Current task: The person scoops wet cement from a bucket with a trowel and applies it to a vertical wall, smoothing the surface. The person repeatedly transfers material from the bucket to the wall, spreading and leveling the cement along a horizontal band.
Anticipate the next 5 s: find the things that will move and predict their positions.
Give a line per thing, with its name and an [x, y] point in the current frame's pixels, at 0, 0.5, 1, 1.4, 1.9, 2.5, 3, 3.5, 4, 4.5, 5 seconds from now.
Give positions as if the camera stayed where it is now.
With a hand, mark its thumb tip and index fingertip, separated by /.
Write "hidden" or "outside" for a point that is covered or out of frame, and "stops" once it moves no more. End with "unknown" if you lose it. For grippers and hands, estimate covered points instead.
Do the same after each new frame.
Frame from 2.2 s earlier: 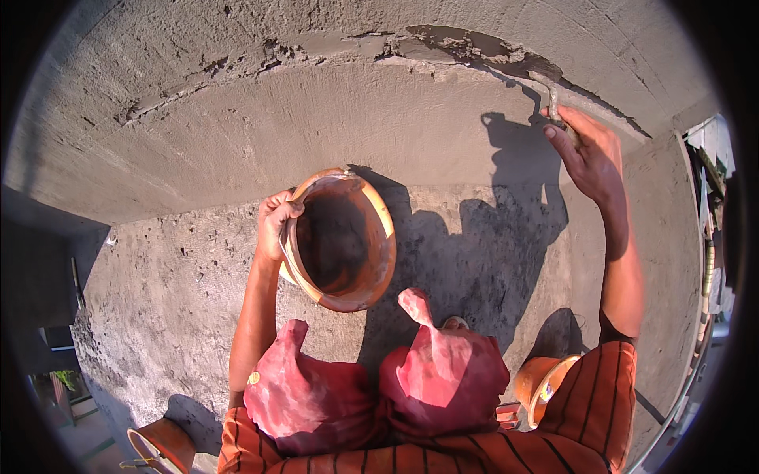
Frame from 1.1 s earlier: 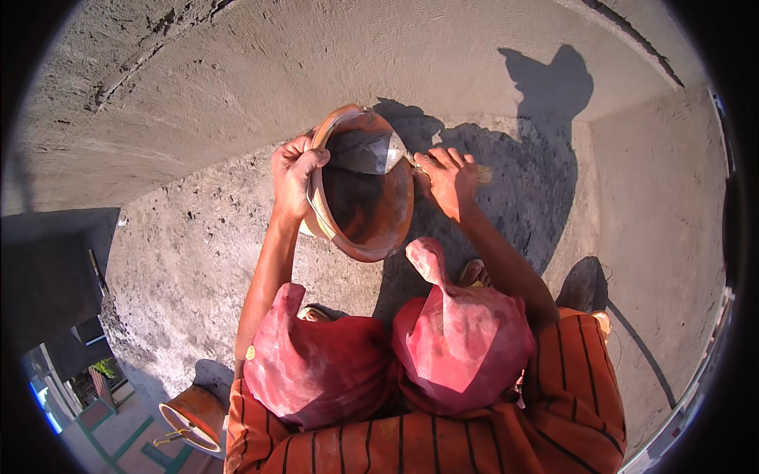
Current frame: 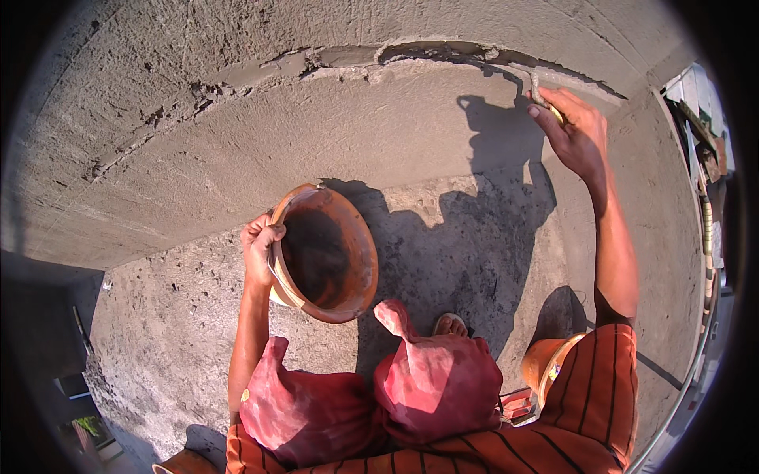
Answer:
orange plastic bucket with cement: [323, 252] [321, 251] [329, 251] [370, 240] [415, 231] [427, 230] [413, 223] [411, 221] [407, 222] [417, 223] [427, 233]
steel trowel with wooden handle: [500, 62] [519, 66] [531, 74] [495, 79] [450, 234] [429, 217] [499, 177] [531, 64] [565, 64] [456, 222] [436, 214]
left hand: [277, 228]/[267, 240] [274, 227]/[263, 240] [292, 232]/[281, 246] [328, 210]/[320, 221] [382, 207]/[379, 218] [405, 207]/[399, 215] [382, 191]/[376, 201] [397, 186]/[391, 194] [374, 188]/[366, 198] [386, 197]/[383, 206] [419, 211]/[412, 217]
right hand: [533, 110]/[534, 93] [545, 112]/[548, 95] [546, 131]/[552, 115] [506, 122]/[512, 104] [469, 252]/[472, 244] [445, 236]/[448, 227] [517, 198]/[526, 188] [551, 107]/[556, 94] [574, 114]/[575, 100] [468, 255]/[475, 249] [456, 239]/[458, 229]

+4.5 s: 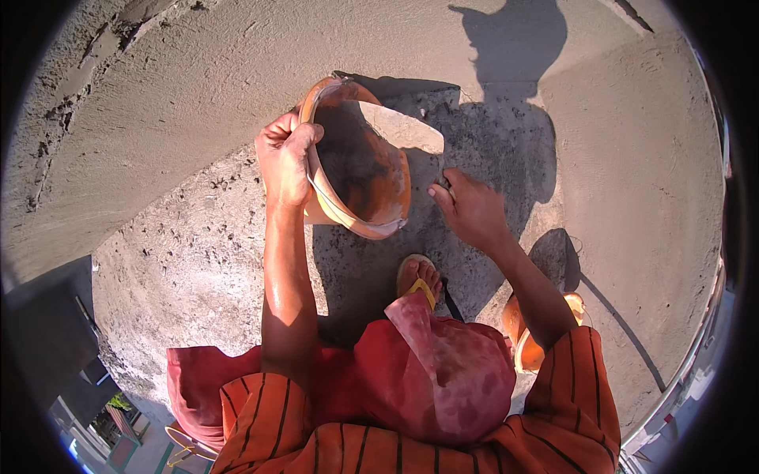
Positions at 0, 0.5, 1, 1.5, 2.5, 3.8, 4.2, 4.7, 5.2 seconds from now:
orange plastic bucket with cement: [353, 159] [369, 170] [354, 157] [356, 155] [385, 167] [351, 158] [342, 165] [350, 177] [364, 177]
steel trowel with wooden handle: [420, 150] [400, 139] [492, 65] outside [404, 158] outside [660, 99] [417, 191] [372, 215]
left hand: [312, 128]/[305, 143] [358, 142]/[346, 152] [307, 118]/[299, 132] [314, 116]/[300, 131] [371, 144]/[366, 151] [324, 118]/[308, 131] [301, 122]/[285, 134] [355, 128]/[337, 134] [381, 128]/[369, 134]
right hand: [434, 194]/[446, 185] [425, 170]/[427, 157] [522, 109]/[533, 89] outside/[601, 4] [420, 187]/[429, 181] [613, 13]/[630, 21] [585, 126]/[585, 114] [459, 192]/[458, 174] [402, 227]/[402, 207]

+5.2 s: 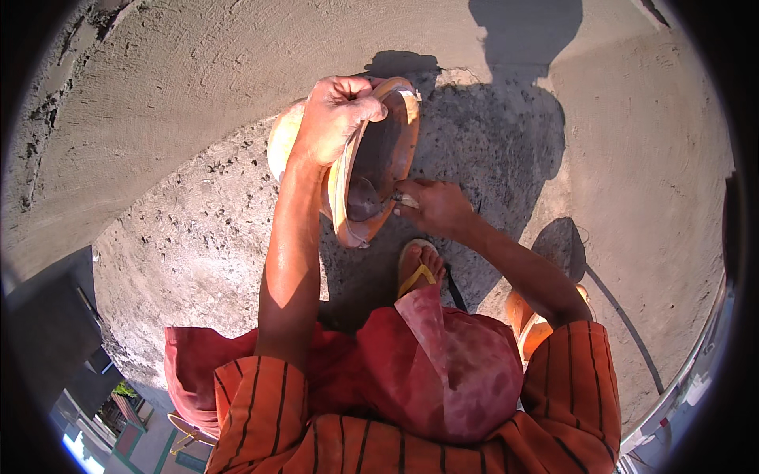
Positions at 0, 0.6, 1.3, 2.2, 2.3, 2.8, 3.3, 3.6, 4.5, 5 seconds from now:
orange plastic bucket with cement: [362, 160] [352, 143] [351, 143] [347, 140] [347, 143] [347, 170] [345, 163] [337, 146] [349, 149] [354, 150]
steel trowel with wooden handle: [372, 199] [451, 137] [664, 54] hidden hidden [393, 179] [357, 199] [379, 184] [663, 33] hidden
left hand: [379, 107]/[366, 114] [307, 95]/[294, 102] [301, 93]/[292, 98] [311, 85]/[291, 94] [317, 88]/[302, 93] [354, 112]/[349, 111] [328, 101]/[315, 106] [292, 92]/[283, 97] [313, 95]/[305, 98] [320, 94]/[304, 99]
right hand: [404, 211]/[404, 190] [449, 196]/[446, 162] [651, 70]/[643, 62] unknown

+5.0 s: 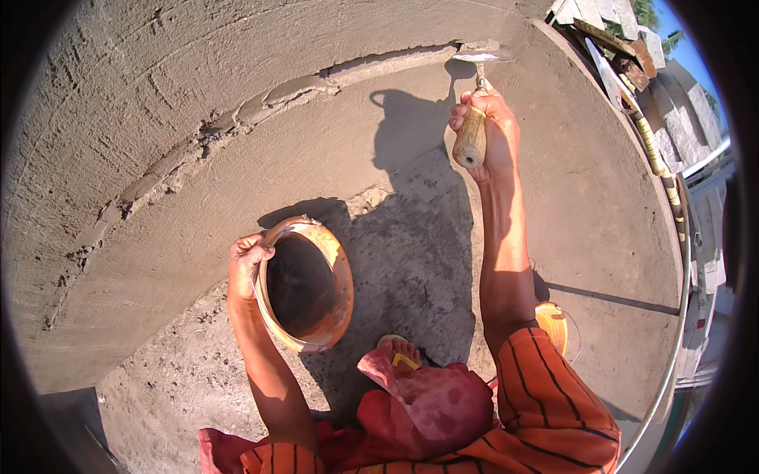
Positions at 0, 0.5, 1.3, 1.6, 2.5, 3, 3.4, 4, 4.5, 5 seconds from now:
steel trowel with wooden handle: [479, 69] [470, 78] [434, 46] [443, 118] [404, 225] [395, 197] [448, 137] [442, 52] [424, 142] [332, 301]
left hand: [269, 250]/[259, 255] [276, 252]/[271, 254] [281, 239]/[279, 239] [273, 244]/[273, 243] [239, 252]/[242, 254] [246, 252]/[241, 257] [244, 250]/[240, 253] [250, 244]/[249, 242] [258, 242]/[256, 234] [274, 242]/[275, 232]
right hand: [472, 96]/[472, 86] [456, 119]/[463, 95] [392, 66]/[436, 46] [429, 196]/[450, 130] [402, 240]/[393, 247] [391, 212]/[384, 217] [445, 170]/[445, 143] [428, 53]/[443, 43] [414, 200]/[416, 144] [368, 291]/[359, 273]

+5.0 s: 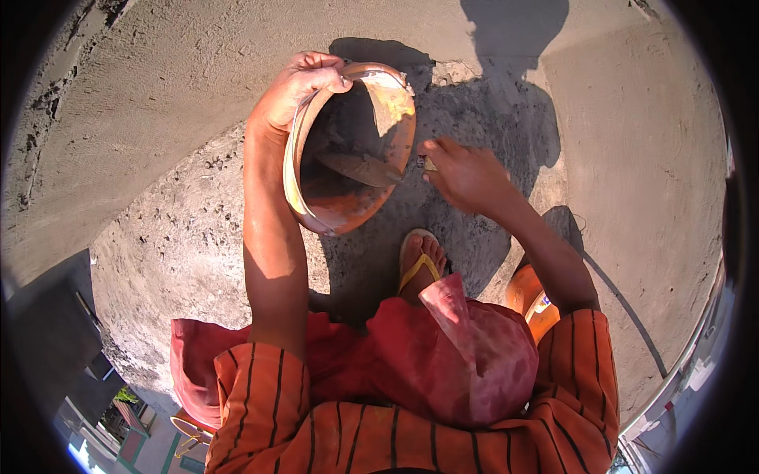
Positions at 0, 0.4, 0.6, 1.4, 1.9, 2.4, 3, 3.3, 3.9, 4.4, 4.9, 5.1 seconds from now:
orange plastic bucket with cement: [350, 148] [347, 155] [350, 151] [343, 133] [348, 135] [343, 135] [361, 155] [358, 158] [353, 144] [331, 134] [334, 138] [343, 136]
steel trowel with wooden handle: [385, 174] [356, 185] [350, 187] [608, 55] outside [604, 18] [392, 164] [382, 164] [357, 194] [549, 74] outside outside
left hand: [344, 80]/[347, 70] [338, 97]/[342, 94] [342, 93]/[343, 91] [288, 85]/[292, 83] [305, 91]/[310, 89] [297, 79]/[302, 74] [368, 94]/[367, 93] [369, 96]/[372, 92] [323, 81]/[326, 70] [267, 93]/[274, 87] [284, 89]/[286, 88] [285, 78]/[284, 78]
right hand: [432, 178]/[429, 154] [383, 175]/[381, 164] [378, 184]/[376, 181] [571, 95]/[597, 61] outside [553, 61]/[603, 24] [437, 180]/[429, 154] [420, 173]/[415, 150] [380, 214]/[370, 217] [494, 147]/[534, 86] outside outside

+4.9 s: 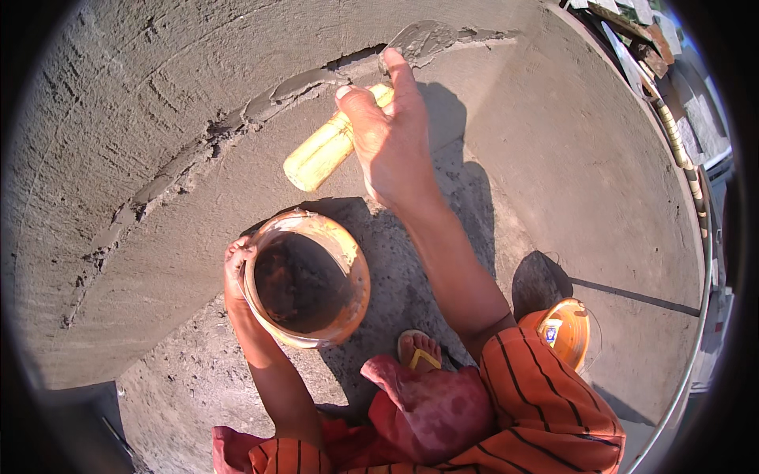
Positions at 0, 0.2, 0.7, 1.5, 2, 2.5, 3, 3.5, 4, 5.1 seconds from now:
orange plastic bucket with cement: [306, 278] [312, 276] [304, 277] [296, 278] [329, 291] [332, 291] [309, 285] [303, 285] [306, 285] [323, 290]
steel trowel with wooden handle: [387, 69] [391, 54] [371, 167] [381, 192] [361, 270] [365, 302] [339, 314] [387, 147] [331, 67] [360, 284]
left hand: [260, 250]/[262, 248] [258, 242]/[258, 241] [253, 248]/[261, 236] [242, 248]/[250, 243] [327, 241]/[329, 236] [332, 245]/[333, 237] [261, 242]/[263, 243] [245, 246]/[261, 239] [251, 249]/[262, 244] [308, 237]/[312, 233]
right hand: [346, 99]/[388, 62] [340, 75]/[388, 46] [354, 259]/[374, 180] [388, 240]/[381, 213] [407, 266]/[388, 254] [374, 303]/[370, 292] [362, 336]/[358, 333] [369, 225]/[393, 154] [270, 98]/[329, 54] [393, 272]/[382, 258]

